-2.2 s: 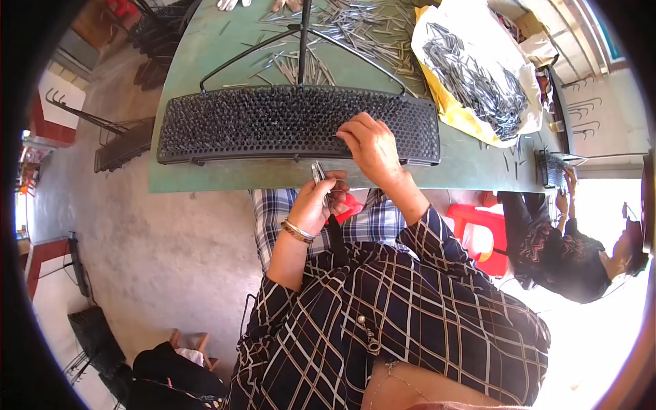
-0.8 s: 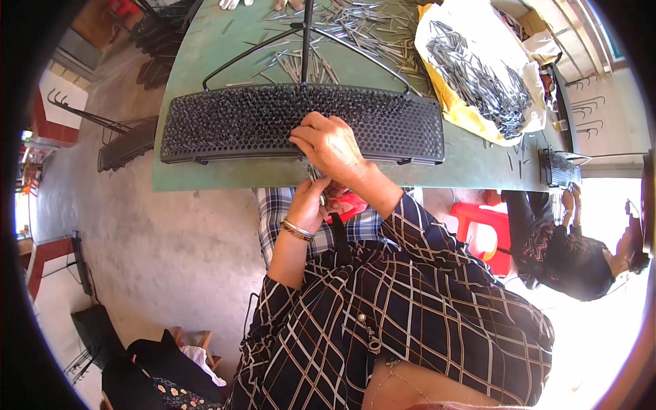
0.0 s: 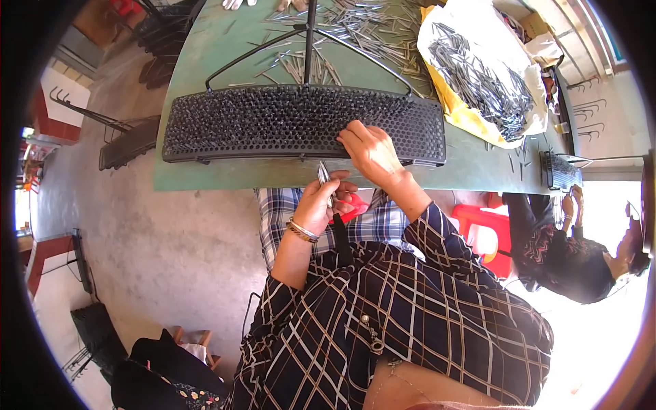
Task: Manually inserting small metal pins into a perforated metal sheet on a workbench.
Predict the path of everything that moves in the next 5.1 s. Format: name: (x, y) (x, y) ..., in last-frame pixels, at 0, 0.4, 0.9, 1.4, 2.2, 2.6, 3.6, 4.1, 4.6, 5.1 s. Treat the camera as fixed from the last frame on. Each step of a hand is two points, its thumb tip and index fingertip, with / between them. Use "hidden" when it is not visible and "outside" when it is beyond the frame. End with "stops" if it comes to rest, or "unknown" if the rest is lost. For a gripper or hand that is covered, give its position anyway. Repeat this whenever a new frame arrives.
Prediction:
bundle of metal pins: (325, 178) (324, 174) (321, 172) (314, 171) (314, 179) (319, 174) (321, 173) (325, 174) (326, 176) (330, 177)
left hand: (335, 179)/(347, 175) (334, 178)/(346, 173) (331, 175)/(343, 169) (321, 165)/(336, 170) (326, 175)/(337, 179) (329, 171)/(344, 171) (326, 170)/(341, 170) (337, 173)/(348, 172) (339, 175)/(351, 174) (341, 177)/(353, 174)
right hand: (345, 144)/(345, 139) (347, 141)/(344, 134) (346, 136)/(350, 133) (337, 163)/(339, 159) (349, 140)/(345, 135) (352, 141)/(349, 144) (347, 203)/(340, 188) (344, 164)/(341, 161) (336, 126)/(339, 114) (336, 136)/(336, 123)

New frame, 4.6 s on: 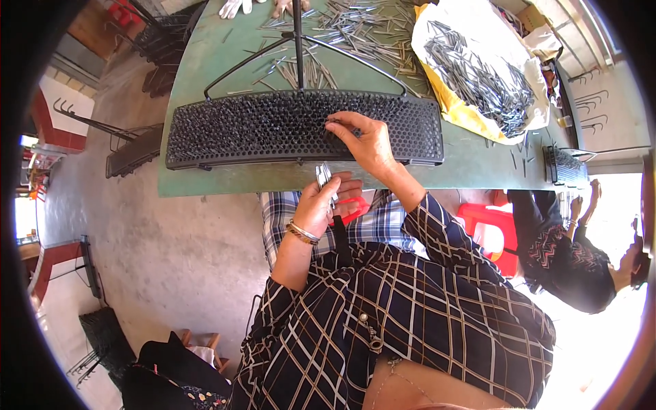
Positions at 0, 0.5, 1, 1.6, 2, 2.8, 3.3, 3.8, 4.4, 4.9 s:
bundle of metal pins: (324, 178) (328, 179) (327, 175) (332, 175) (333, 177) (336, 176) (335, 172) (340, 178) stops
left hand: (336, 177)/(349, 176) (339, 179)/(351, 175) (338, 174)/(352, 172) (346, 172)/(359, 172) (347, 177)/(360, 177) (351, 173)/(355, 173) (348, 170)/(352, 165) (353, 176)/(359, 175) stops
right hand: (331, 128)/(333, 117) (331, 138)/(331, 125) (340, 147)/(340, 136) (352, 125)/(354, 118) (346, 124)/(350, 115) (360, 158)/(360, 150) (361, 131)/(363, 122) (348, 130)/(349, 120) (346, 137)/(346, 127) (344, 137)/(340, 125)

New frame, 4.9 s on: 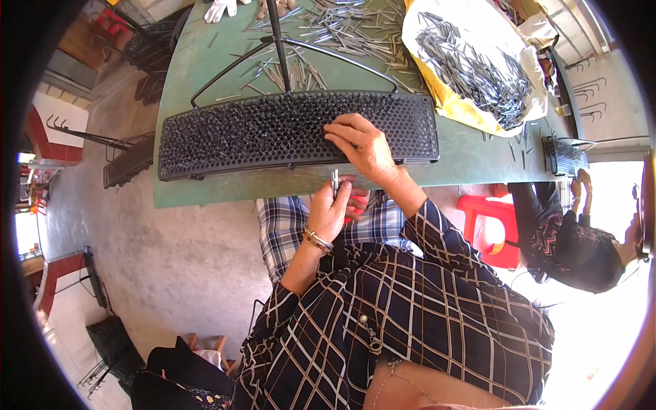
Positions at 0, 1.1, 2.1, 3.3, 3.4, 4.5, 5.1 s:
bundle of metal pins: (335, 183) (329, 187) (304, 181) (286, 181) (286, 181) (292, 179) (305, 181)
left hand: (348, 182)/(354, 180) (341, 191)/(347, 185) (315, 184)/(328, 183) (295, 177)/(309, 177) (295, 177)/(309, 176) (301, 178)/(315, 175) (309, 180)/(328, 173)
right hand: (334, 140)/(330, 128) (341, 138)/(338, 126) (314, 174)/(316, 173) (306, 154)/(305, 147) (305, 149)/(304, 142) (297, 146)/(295, 137) (305, 148)/(301, 137)

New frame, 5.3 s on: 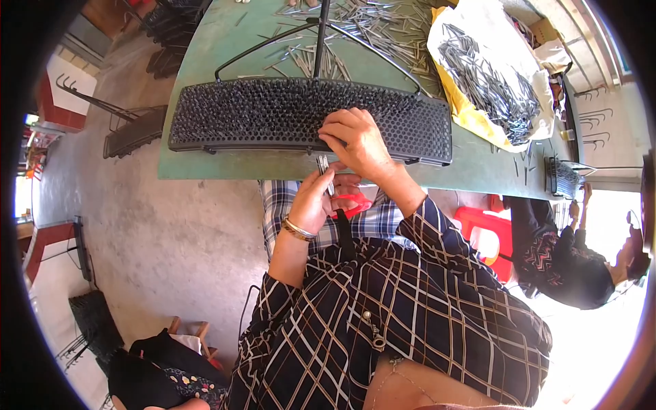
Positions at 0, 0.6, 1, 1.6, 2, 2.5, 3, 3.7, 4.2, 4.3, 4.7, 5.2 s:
bundle of metal pins: (325, 169) (333, 165) (329, 163) (320, 159) (326, 164) (327, 164) (328, 164) (331, 163) (332, 164) (335, 163) (353, 164) hidden
left hand: (330, 168)/(347, 164) (341, 166)/(355, 170) (336, 163)/(352, 168) (331, 163)/(343, 160) (335, 167)/(348, 168) (335, 167)/(347, 168) (336, 167)/(348, 169) (339, 167)/(351, 169) (341, 168)/(352, 171) (343, 169)/(355, 173) (360, 174)/(370, 178) (352, 178)/(358, 171)
right hand: (328, 140)/(325, 134) (341, 158)/(341, 155) (344, 155)/(344, 154) (350, 128)/(349, 123) (340, 124)/(341, 115) (336, 129)/(338, 123) (335, 130)/(336, 124) (331, 136)/(331, 130) (337, 136)/(337, 126) (340, 143)/(341, 133) (354, 159)/(353, 156) (350, 133)/(354, 126)

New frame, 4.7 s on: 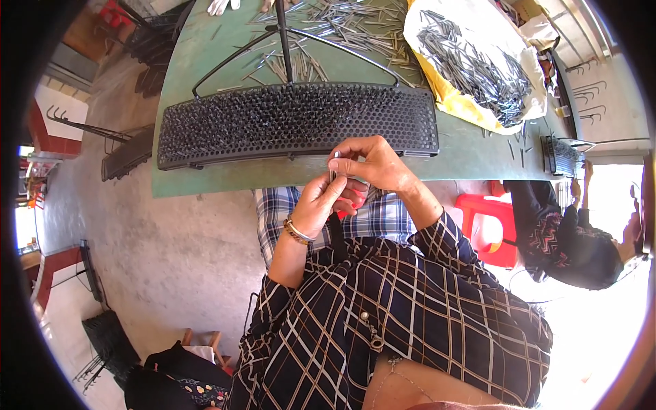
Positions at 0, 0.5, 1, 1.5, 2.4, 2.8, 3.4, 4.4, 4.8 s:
left hand: (341, 176)/(354, 179) (335, 181)/(342, 173) (335, 182)/(342, 174) (339, 186)/(344, 176) (450, 71)/(435, 71) (466, 91)/(444, 76) (458, 85)/(443, 77) (463, 98)/(453, 86) (451, 60)/(447, 61)
right hand: (333, 163)/(334, 159) (327, 137)/(332, 128) (324, 144)/(323, 133) (385, 117)/(386, 105) (441, 135)/(442, 130) stops

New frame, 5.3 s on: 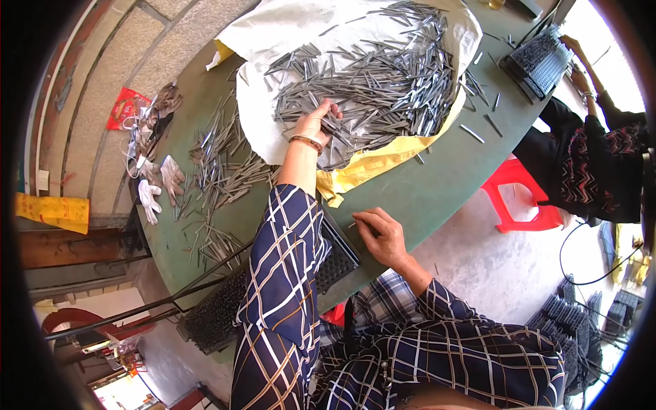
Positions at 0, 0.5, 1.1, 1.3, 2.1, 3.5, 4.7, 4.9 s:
bundle of metal pins: (330, 121) (336, 100) hidden hidden (312, 317) (319, 302) stops
left hand: (328, 99)/(329, 101) (350, 99)/(341, 98) (306, 79)/(304, 82) (317, 80)/(317, 86) (321, 319)/(326, 310) (325, 302)/(332, 298) (330, 300)/(336, 296) (330, 301)/(335, 297)
right hand: (363, 222)/(358, 214) (363, 226)/(359, 218) (363, 221)/(360, 215) (373, 211)/(370, 203) (297, 296)/(294, 294) (288, 226)/(280, 219) (291, 214)/(287, 203) (294, 221)/(289, 212)

